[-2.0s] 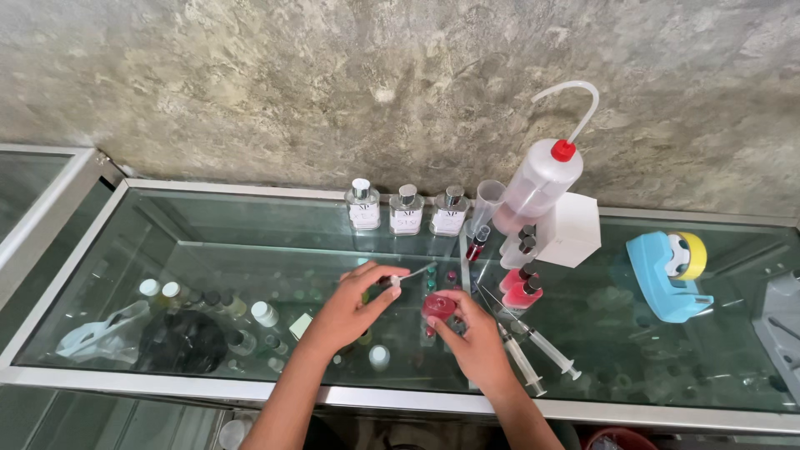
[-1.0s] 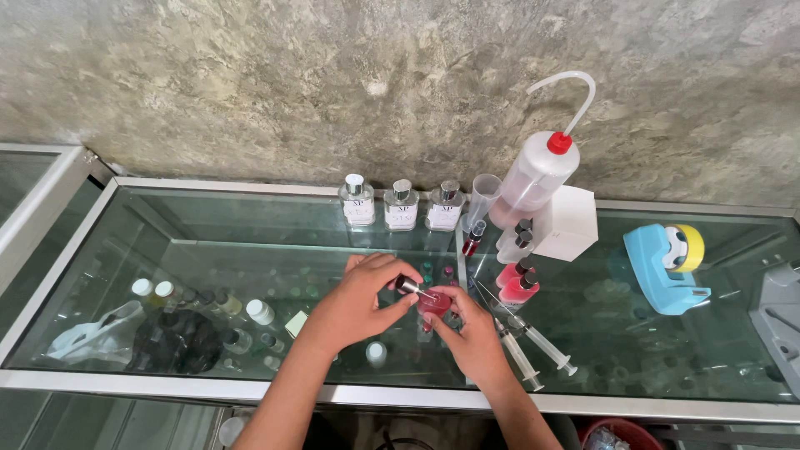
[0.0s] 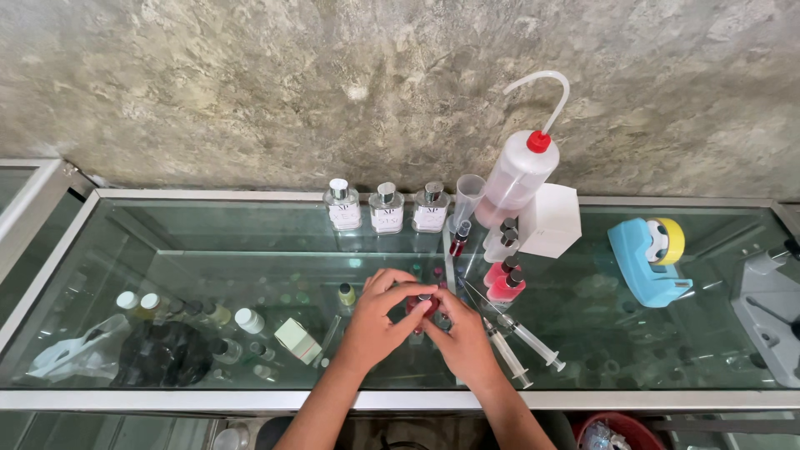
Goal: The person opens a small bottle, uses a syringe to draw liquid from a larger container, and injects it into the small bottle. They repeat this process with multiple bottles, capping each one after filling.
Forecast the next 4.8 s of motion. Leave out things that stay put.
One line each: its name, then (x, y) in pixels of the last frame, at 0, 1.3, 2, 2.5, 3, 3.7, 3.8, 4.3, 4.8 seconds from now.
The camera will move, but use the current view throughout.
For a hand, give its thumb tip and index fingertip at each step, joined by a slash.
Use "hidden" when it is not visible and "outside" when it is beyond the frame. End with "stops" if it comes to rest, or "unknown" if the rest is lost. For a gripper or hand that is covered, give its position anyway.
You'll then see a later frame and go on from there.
left hand: (427, 303)/(436, 291) (427, 298)/(426, 284) (424, 292)/(430, 278) (411, 269)/(423, 256) (433, 281)/(395, 301) (438, 281)/(405, 297) (400, 265)/(408, 278) (426, 283)/(444, 271) (427, 303)/(437, 270)
right hand: (418, 317)/(415, 302) (416, 316)/(416, 307) (418, 313)/(414, 298) (418, 314)/(417, 297) (418, 316)/(420, 319) (426, 313)/(418, 310) (426, 314)/(421, 302) (424, 315)/(419, 296) (422, 316)/(417, 297)

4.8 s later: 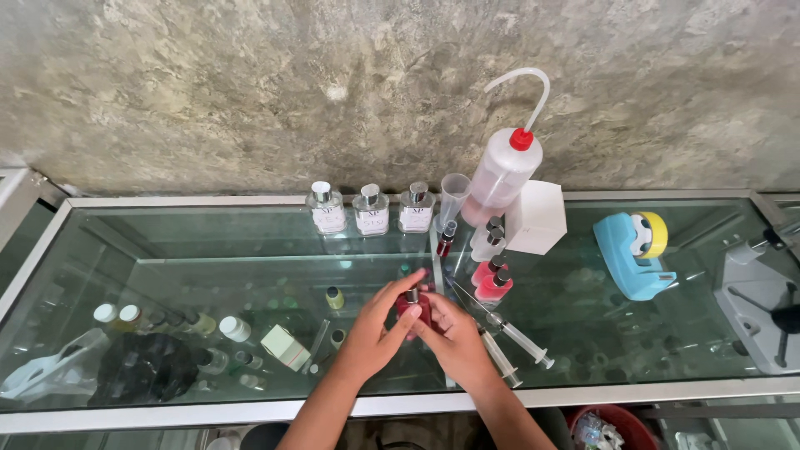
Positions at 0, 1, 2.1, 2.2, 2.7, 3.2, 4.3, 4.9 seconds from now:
small red perfume bottle: (414, 309) (406, 297) (409, 297) (409, 295) (410, 293) (412, 294) (470, 308) (501, 304)
silver spray pump with dip tube: (411, 296) (404, 284) (409, 288) (409, 288) (413, 285) (414, 285) (475, 299) (507, 295)
plastic syringe with long needle: (498, 355) (498, 355) (498, 355) (498, 355) (499, 350) (523, 341) (588, 331) (582, 327)
plastic syringe with long needle: (524, 342) (524, 342) (524, 342) (524, 342) (518, 334) (531, 340) (598, 330) (601, 328)
left hand: (414, 307)/(424, 273) (407, 302)/(411, 282) (409, 304)/(414, 278) (408, 304)/(415, 278) (412, 303)/(414, 284) (412, 305)/(414, 286) (472, 318)/(471, 299) (495, 312)/(488, 299)
right hand: (409, 320)/(404, 300) (412, 313)/(411, 291) (415, 314)/(417, 286) (417, 317)/(420, 283) (494, 351)/(501, 320) (525, 352)/(520, 334) (581, 333)/(587, 318) (509, 324)/(521, 308)

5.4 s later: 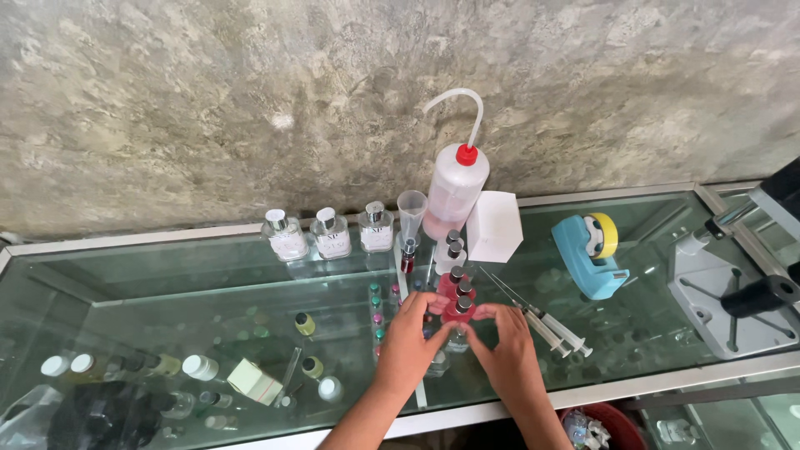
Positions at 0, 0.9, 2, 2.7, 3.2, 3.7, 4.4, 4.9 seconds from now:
clear perfume bottle with white label: (286, 239) (286, 239) (286, 239) (286, 239) (286, 239) (283, 238) (285, 241) (300, 273)
silver spray pump with dip tube: (276, 219) (276, 219) (276, 219) (276, 219) (276, 219) (274, 217) (276, 220) (293, 254)
left hand: (455, 323)/(447, 306) (453, 322)/(439, 281) (442, 325)/(433, 288) (350, 327)/(352, 329) (303, 269)/(314, 286) (286, 241)/(267, 204) (289, 239)/(282, 222) (304, 275)/(296, 254)
right hand: (465, 329)/(477, 316) (460, 327)/(475, 290) (463, 324)/(473, 287) (486, 325)/(485, 321) (399, 352)/(393, 339) (385, 349)/(376, 339) stops

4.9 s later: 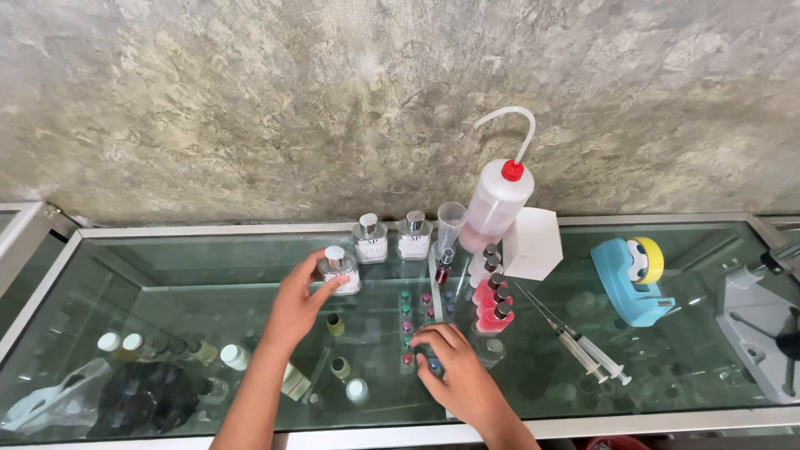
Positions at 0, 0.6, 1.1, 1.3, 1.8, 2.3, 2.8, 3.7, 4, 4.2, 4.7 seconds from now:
clear perfume bottle with white label: (339, 275) (404, 314) (410, 315) stops
silver spray pump with dip tube: (335, 256) (405, 297) (407, 300) (407, 299) (407, 296) (400, 302) (403, 304) (404, 297) (403, 297) (401, 304) (407, 296)
left hand: (345, 277)/(337, 257) (408, 319)/(405, 293) (413, 309)/(417, 292) (415, 307)/(409, 295) (430, 300)/(424, 290) (410, 309)/(405, 299) (416, 304)/(430, 293) (417, 306)/(397, 294) (424, 295)/(421, 293) (419, 305)/(423, 299) (413, 308)/(404, 288)
right hand: (421, 357)/(412, 347) (396, 329)/(400, 295) (396, 326)/(396, 298) (400, 328)/(398, 304) (409, 328)/(410, 324) (397, 326)/(398, 307) (406, 328)/(398, 304) (401, 326)/(414, 330) (406, 327)/(400, 305) (409, 329)/(402, 312) (398, 325)/(401, 318)

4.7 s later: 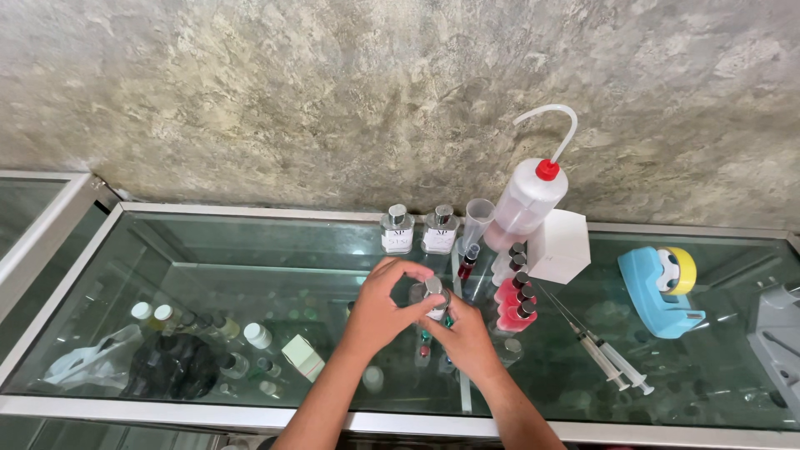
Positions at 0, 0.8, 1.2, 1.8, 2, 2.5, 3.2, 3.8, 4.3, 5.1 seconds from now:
clear perfume bottle with white label: (432, 306) (433, 306) (427, 304) (427, 303) (426, 303) (425, 303) (421, 299) stops
silver spray pump with dip tube: (434, 286) (426, 288) (412, 274) (341, 274) (350, 286) (363, 290) stops
left hand: (438, 298)/(430, 278) (417, 304)/(449, 278) (412, 277)/(415, 262) (336, 286)/(331, 271) (355, 300)/(351, 266) (380, 299)/(360, 290) (419, 319)/(403, 284) (416, 312)/(417, 289) (416, 311)/(414, 287) (418, 310)/(411, 282)
right hand: (420, 315)/(423, 309) (419, 315)/(417, 296) (414, 316)/(418, 302) (413, 316)/(417, 300) (412, 317)/(416, 300) (413, 320)/(416, 298) (418, 314)/(418, 288) (420, 313)/(419, 277) (419, 311)/(435, 257) (427, 308)/(428, 280)

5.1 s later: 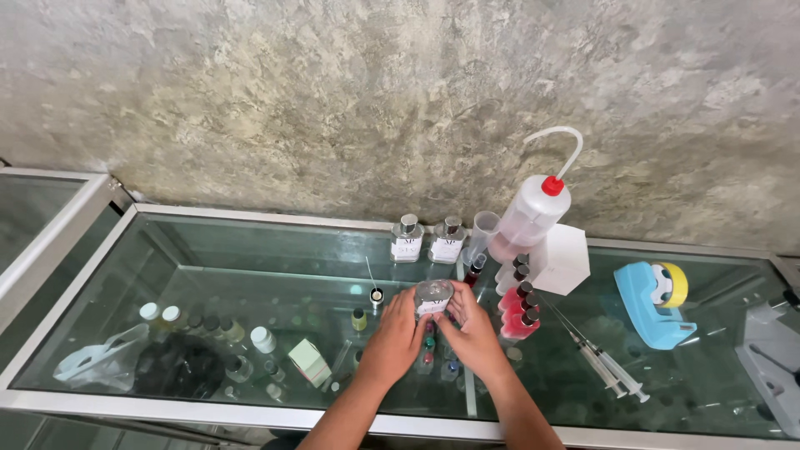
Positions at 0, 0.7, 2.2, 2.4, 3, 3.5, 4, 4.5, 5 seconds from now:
plastic syringe with long needle: (618, 371) (618, 371) (618, 368) (618, 368) (686, 387) (530, 360) (527, 231) (488, 209) (486, 217)
right hand: (436, 314)/(438, 287) (437, 313)/(440, 287) (627, 376)/(627, 360) (627, 377)/(625, 365) (691, 398)/(698, 387) (544, 361)/(530, 355) (572, 219)/(534, 220) (504, 193)/(488, 201) (497, 208)/(484, 218)

